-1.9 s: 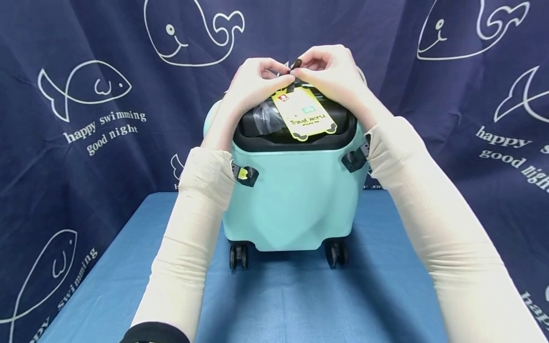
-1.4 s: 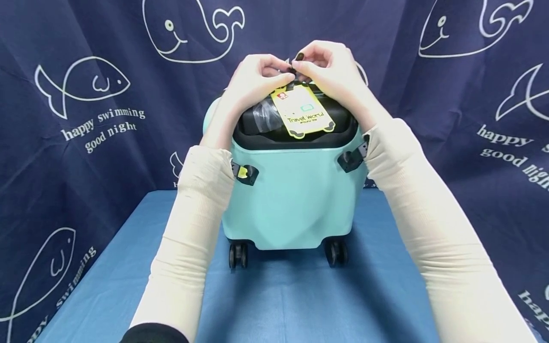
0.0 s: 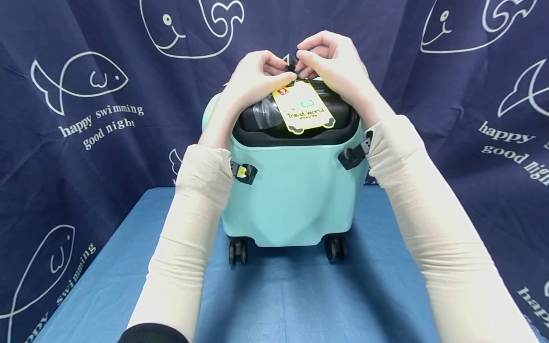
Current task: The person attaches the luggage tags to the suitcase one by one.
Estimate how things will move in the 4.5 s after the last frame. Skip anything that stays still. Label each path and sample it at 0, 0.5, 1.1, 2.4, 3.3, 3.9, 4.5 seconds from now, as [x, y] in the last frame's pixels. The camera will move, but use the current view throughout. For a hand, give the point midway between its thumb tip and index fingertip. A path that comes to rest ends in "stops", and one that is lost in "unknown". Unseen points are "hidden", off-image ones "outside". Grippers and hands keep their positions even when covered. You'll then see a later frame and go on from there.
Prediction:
right hand: [303, 52] [300, 58] [300, 62] [301, 69] stops

